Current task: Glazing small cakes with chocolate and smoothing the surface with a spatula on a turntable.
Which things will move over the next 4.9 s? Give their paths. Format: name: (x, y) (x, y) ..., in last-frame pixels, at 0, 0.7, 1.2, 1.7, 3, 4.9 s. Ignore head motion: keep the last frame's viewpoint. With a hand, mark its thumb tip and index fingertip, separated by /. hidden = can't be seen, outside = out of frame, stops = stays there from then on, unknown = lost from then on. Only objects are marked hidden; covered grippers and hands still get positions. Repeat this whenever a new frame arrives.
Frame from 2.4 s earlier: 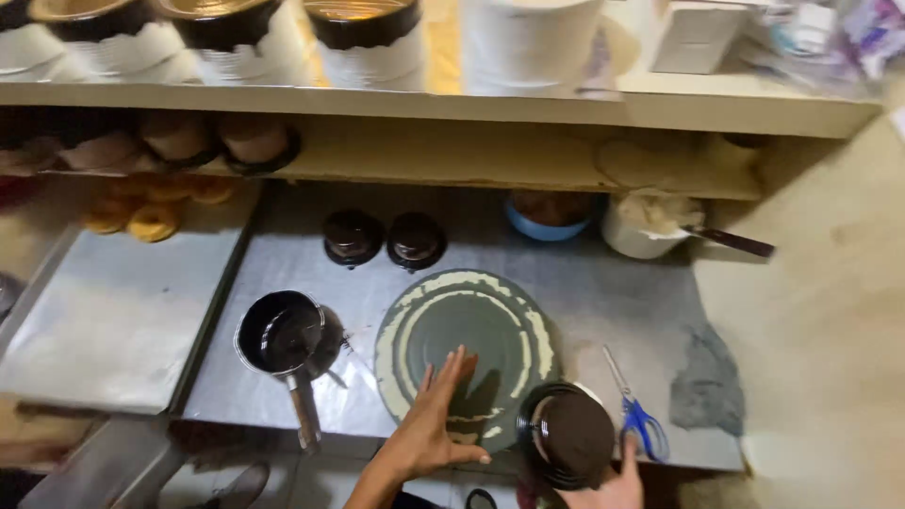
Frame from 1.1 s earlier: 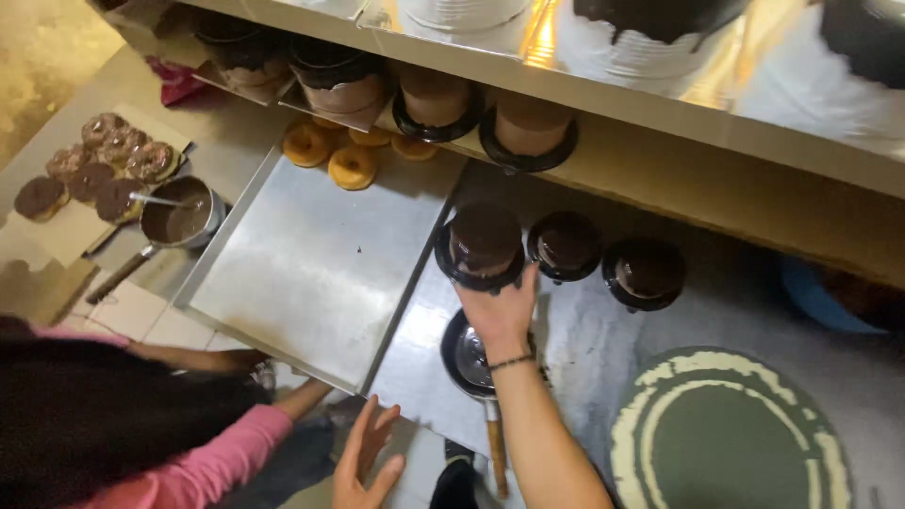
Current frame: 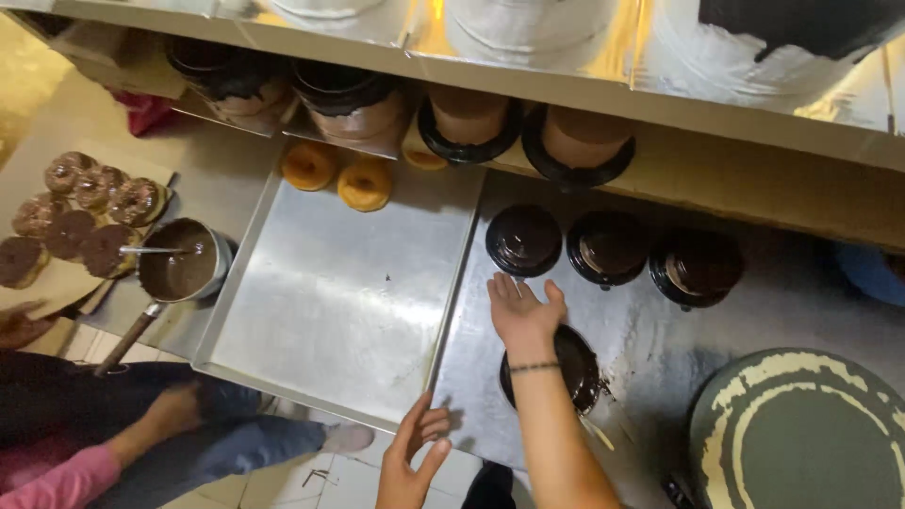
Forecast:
small frosted cake on black base: (468, 124) (468, 124) (462, 162) (583, 362) (882, 483) (858, 454)
left hand: (441, 430)/(423, 395) (452, 158)/(462, 155) (425, 197)/(425, 166) (508, 359)/(550, 321) outside/(797, 454) outside/(614, 442)
right hand: (547, 283)/(517, 279) (664, 321)/(639, 296) (681, 323)/(656, 304) (682, 343)/(653, 320) outside unknown

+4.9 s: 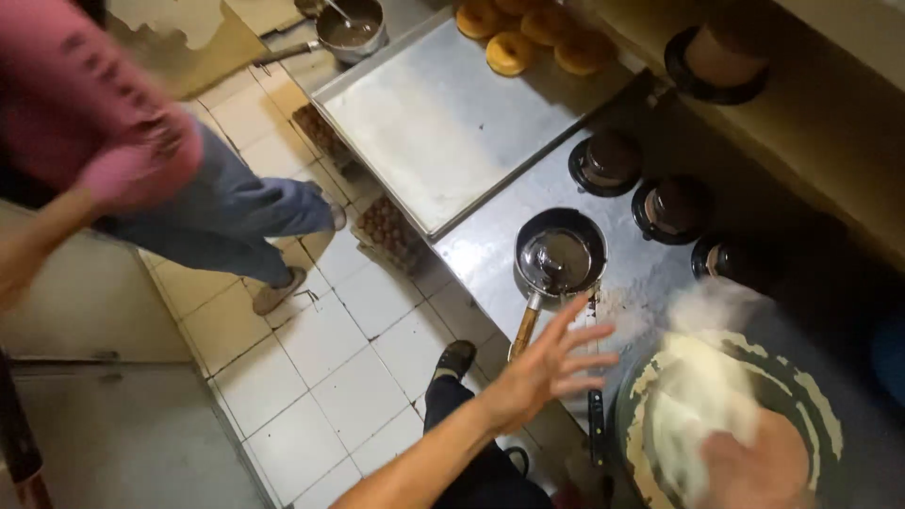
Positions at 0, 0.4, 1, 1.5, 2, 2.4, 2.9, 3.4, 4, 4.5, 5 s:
saucepan of dark chocolate with wooden handle: (559, 254) (559, 254) (536, 258) (664, 319) (860, 419) (900, 439) outside outside (904, 427) outside outside
metal spoon: (557, 287) (557, 287) (540, 284) (747, 328) (886, 473) (818, 478) outside (849, 480) (774, 507) (745, 501) (761, 392)
piping bag of white cream: hidden (513, 213) (479, 243) (479, 243) (479, 243) (479, 243) hidden hidden hidden hidden hidden
left hand: (564, 344)/(577, 299) (509, 240)/(507, 205) (521, 325)/(510, 308) (567, 371)/(572, 344) (710, 459)/(703, 415) (736, 469)/(729, 422) (745, 456)/(740, 414) (747, 470)/(745, 426) (736, 451)/(733, 415) (734, 454)/(732, 424) (733, 458)/(733, 457)

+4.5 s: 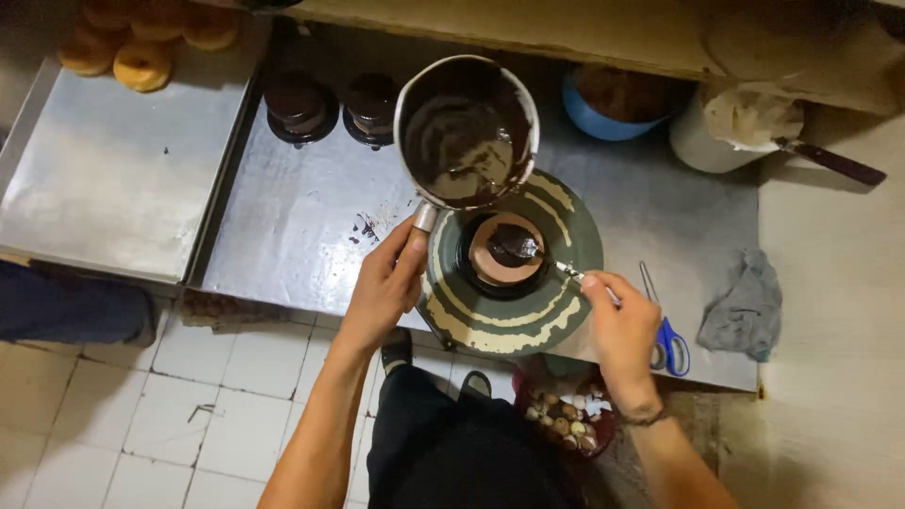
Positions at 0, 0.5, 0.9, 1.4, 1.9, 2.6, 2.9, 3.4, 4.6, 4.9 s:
saucepan of dark chocolate with wooden handle: (467, 133) (469, 146) (336, 155) (301, 175) (322, 180) (314, 185) stops
metal spoon: (554, 262) (502, 183) (358, 229) stops
long spatula with black handle: (436, 331) (436, 331) (436, 331) (400, 240) (417, 342) (582, 283) (568, 284) (561, 293) (556, 301) (551, 301)
left hand: (424, 241)/(433, 222) (423, 245)/(440, 244) (318, 249)/(339, 241) (297, 245)/(315, 239) (326, 245)/(338, 245) (426, 299)/(431, 291) (432, 309)/(433, 302) (445, 322)/(450, 321) (434, 307)/(445, 311) (477, 344)/(485, 349)
right hand: (590, 282)/(589, 276) (530, 227)/(528, 204) (404, 360)/(413, 352) (426, 305)/(420, 274) (458, 384)/(462, 365) (623, 354)/(622, 324) (614, 354)/(609, 325) (604, 362)/(600, 333) (600, 374)/(596, 342) (597, 376)/(595, 345)

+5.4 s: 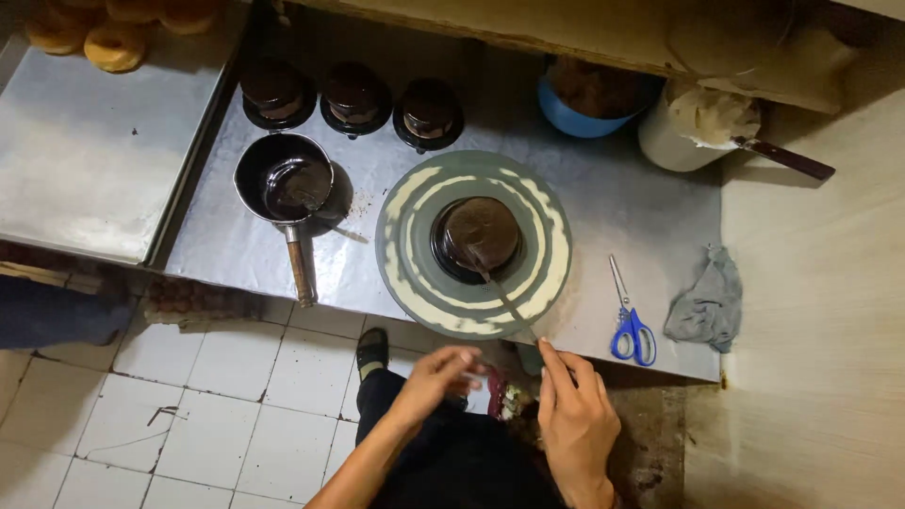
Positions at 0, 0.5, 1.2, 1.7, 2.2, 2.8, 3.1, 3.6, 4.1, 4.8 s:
long spatula with black handle: (509, 303) (504, 296) (368, 276) (325, 280) (395, 321) hidden hidden hidden hidden hidden
gray cloth: (704, 303) (704, 303) (704, 303) (704, 303) (704, 303) (704, 303) (704, 303) (691, 289) (550, 222) (534, 217)
left hand: (460, 348)/(468, 350) (414, 317)/(413, 305) (293, 282)/(252, 256) (291, 281)/(249, 250) (366, 272)/(359, 242) (452, 294)/(409, 216) (448, 295)/(404, 211) (454, 293)/(407, 210) (451, 295)/(409, 209) (446, 300)/(408, 212)
right hand: (546, 370)/(545, 340) (518, 365)/(526, 335) (366, 295)/(377, 256) (350, 335)/(335, 287) (394, 353)/(398, 321) (546, 280)/(540, 248) (531, 271)/(513, 248) (674, 298)/(699, 285) (551, 219)/(543, 194) (551, 230)/(549, 229)

